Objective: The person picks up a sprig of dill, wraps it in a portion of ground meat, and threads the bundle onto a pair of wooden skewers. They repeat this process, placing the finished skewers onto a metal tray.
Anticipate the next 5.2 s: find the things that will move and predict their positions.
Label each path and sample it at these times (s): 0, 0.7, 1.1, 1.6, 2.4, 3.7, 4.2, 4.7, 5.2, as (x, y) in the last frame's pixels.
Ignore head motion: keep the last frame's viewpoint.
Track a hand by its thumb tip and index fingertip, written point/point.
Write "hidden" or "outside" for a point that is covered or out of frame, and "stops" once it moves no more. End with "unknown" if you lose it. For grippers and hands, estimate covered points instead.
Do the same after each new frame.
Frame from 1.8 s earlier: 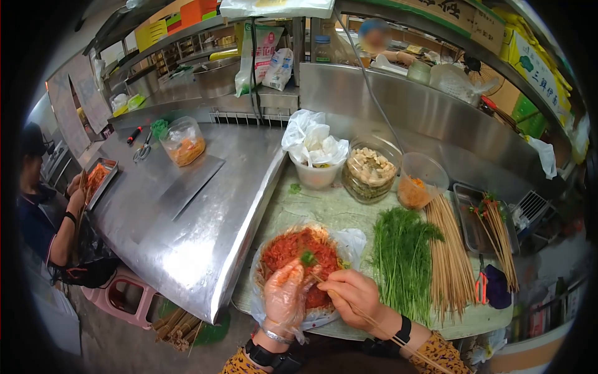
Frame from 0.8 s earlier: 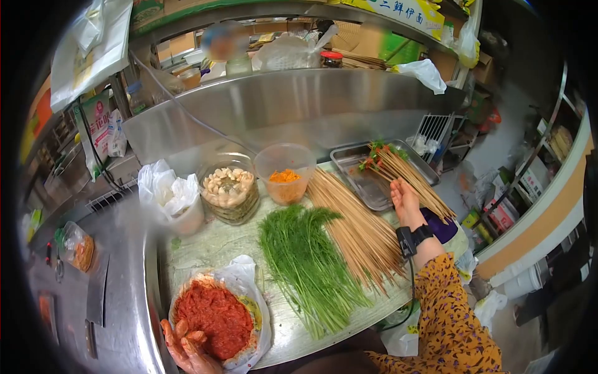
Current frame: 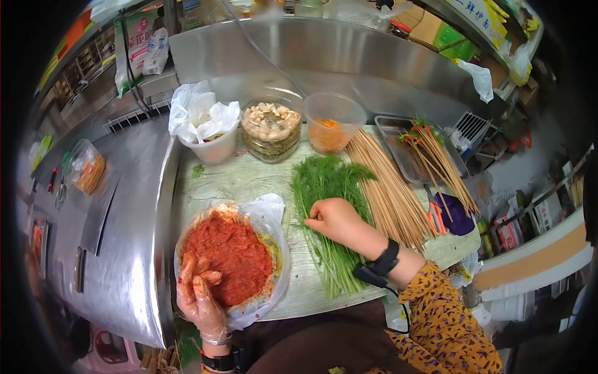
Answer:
dill sprig: (316, 229) (333, 205) (347, 225) (297, 264) (269, 263) (263, 286) (261, 297) (276, 277) (294, 276)
left hand: (197, 278)/(191, 259) (197, 280)/(194, 263) (275, 275)/(268, 255) (283, 267)/(282, 260) (250, 273)/(242, 266) (253, 295)/(253, 283) (255, 307)/(254, 293) (187, 258)/(184, 251) (203, 227)/(197, 228)
right hand: (313, 221)/(318, 218) (364, 185)/(355, 179) (354, 213)/(348, 201) (310, 254)/(309, 244) (277, 269)/(273, 253) (278, 287)/(278, 281) (276, 298)/(273, 290) (298, 271)/(297, 264) (314, 267)/(313, 261)

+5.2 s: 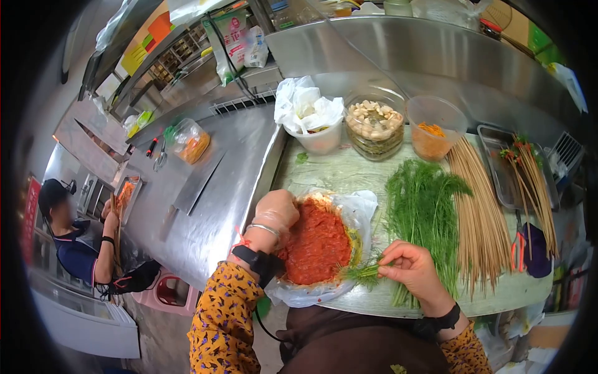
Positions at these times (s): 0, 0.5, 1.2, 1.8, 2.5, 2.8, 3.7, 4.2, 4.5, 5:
dill sprig: (363, 273) (369, 268) (341, 295) (322, 264) (325, 258) (316, 257) (310, 238) (329, 246) (325, 247) (309, 239)
portion of red ground meat: (292, 217) (295, 226) (311, 257) (318, 266) (314, 262) (307, 259) (303, 251) (315, 254) (317, 254) (308, 249)
pair of wooden skewers: hidden hidden hidden hidden hidden hidden (396, 248) (409, 224) (416, 219) (405, 240)
left hand: (295, 210)/(290, 209) (292, 228)/(298, 221) (306, 253)/(311, 251) (316, 271)/(317, 264) (313, 266)/(314, 256) (309, 264)/(309, 253) (299, 243)/(299, 236) (315, 262)/(317, 251) (315, 262)/(318, 246) (296, 249)/(300, 239)
right hand: (383, 271)/(384, 264) (389, 264)/(389, 259) (361, 291)/(358, 286) (331, 271)/(329, 261) (493, 207)/(498, 206) (497, 205)/(500, 204) (367, 253)/(360, 250) (400, 210)/(382, 223) (396, 212)/(382, 226) (393, 231)/(376, 237)

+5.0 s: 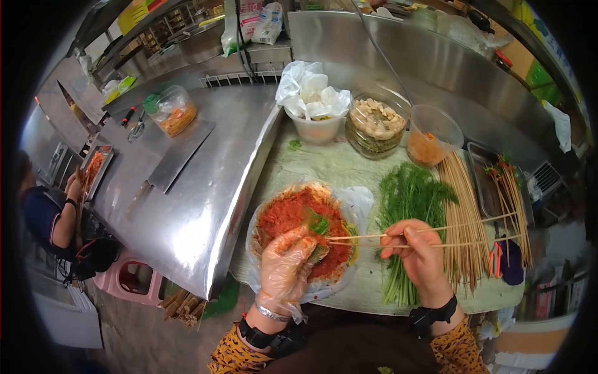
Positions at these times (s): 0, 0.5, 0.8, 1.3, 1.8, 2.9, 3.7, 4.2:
dill sprig: (318, 231) (302, 232) (304, 235) (306, 231) (315, 236) (281, 235) (317, 212) (366, 169)
portion of red ground meat: (316, 242) (308, 242) (308, 244) (309, 236) (309, 246) (284, 240) (327, 206) (377, 164)
pair of wooden skewers: (422, 237) (419, 248) (415, 252) (387, 292) (380, 315) (399, 288) (403, 239) (438, 226)
left hand: (304, 241)/(305, 230) (295, 245)/(299, 230) (300, 249)/(300, 233) (300, 242)/(300, 224) (296, 242)/(294, 230) (274, 237)/(255, 212) (275, 248)/(257, 222) (279, 233)/(275, 213)
right hand: (412, 227)/(393, 232) (409, 232)/(388, 235) (405, 238)/(384, 239) (383, 277)/(370, 275) (349, 292)/(344, 283) (367, 276)/(359, 254) (431, 239)/(421, 239) (457, 237)/(445, 232)

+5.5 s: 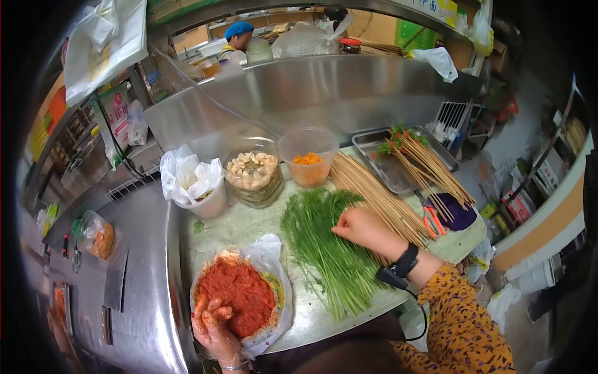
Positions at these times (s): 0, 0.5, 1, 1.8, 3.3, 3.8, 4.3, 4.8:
dill sprig: (335, 234) (342, 200) (341, 215) (342, 183) (293, 311) (280, 299) (256, 299) (260, 300)
left hand: (205, 313)/(203, 300) (204, 315)/(204, 300) (204, 318)/(206, 305) (211, 309)/(209, 298) (294, 315)/(298, 313) (254, 308)/(254, 301) (240, 313)/(237, 308) (238, 315)/(234, 311)
right hand: (337, 232)/(344, 229) (348, 191)/(343, 186) (345, 192)/(342, 192) (357, 148)/(346, 151) (277, 302)/(278, 297) (276, 296)/(277, 292) (274, 300)/(261, 290) (274, 285)/(266, 280)

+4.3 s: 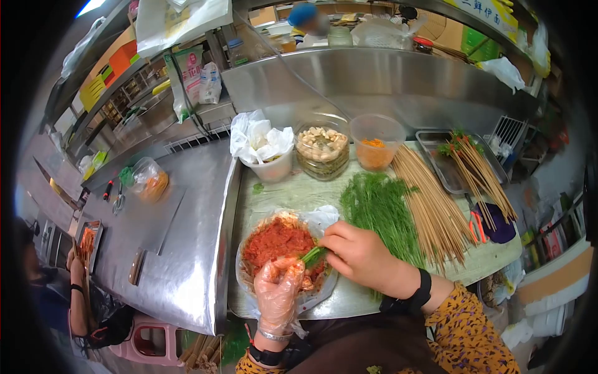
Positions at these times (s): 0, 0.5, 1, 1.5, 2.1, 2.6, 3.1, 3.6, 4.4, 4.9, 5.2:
dill sprig: (315, 255) (319, 256) (317, 268) (336, 279) (295, 265) (316, 265) (343, 270) (329, 264) (336, 253) (348, 254) (354, 257)
left hand: (296, 266)/(294, 261) (293, 269)/(290, 264) (303, 280)/(299, 272) (322, 295)/(317, 288) (279, 271)/(275, 265) (298, 269)/(293, 260) (318, 278)/(320, 266) (313, 275)/(313, 266) (252, 277)/(249, 267) (273, 279)/(270, 271) (294, 285)/(297, 279)
right hand: (331, 260)/(323, 246) (337, 243)/(330, 237) (334, 266)/(319, 255) (327, 252)/(322, 252) (481, 257)/(479, 252) (489, 299)/(493, 290) (358, 287)/(353, 263) (337, 269)/(327, 256) (356, 244)/(358, 236) (367, 250)/(370, 242) (369, 253)/(372, 245)

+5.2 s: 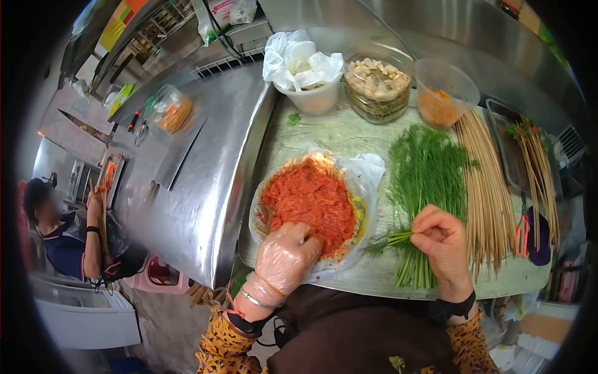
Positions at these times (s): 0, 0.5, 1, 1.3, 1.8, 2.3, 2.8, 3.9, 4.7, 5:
dill sprig: (392, 240) (390, 243) (388, 246) (388, 243) (386, 246) (385, 248) (338, 257) (322, 231) (297, 221) (305, 210)
portion of red ground meat: (308, 239) (288, 243) (279, 221) (281, 237) (269, 224) (273, 229) (310, 231) (313, 233) (296, 234) (306, 229)
pair of wooden skewers: hidden hidden hidden hidden hidden hidden hidden (490, 166) (529, 168) (438, 207)
left hand: (310, 253)/(316, 246) (291, 248)/(289, 238) (281, 230)/(281, 219) (278, 245)/(278, 238) (264, 224)/(267, 218) (279, 228)/(280, 219) (303, 224)/(309, 229) (307, 238)/(310, 225) (283, 225)/(287, 207) (291, 218)/(295, 200)

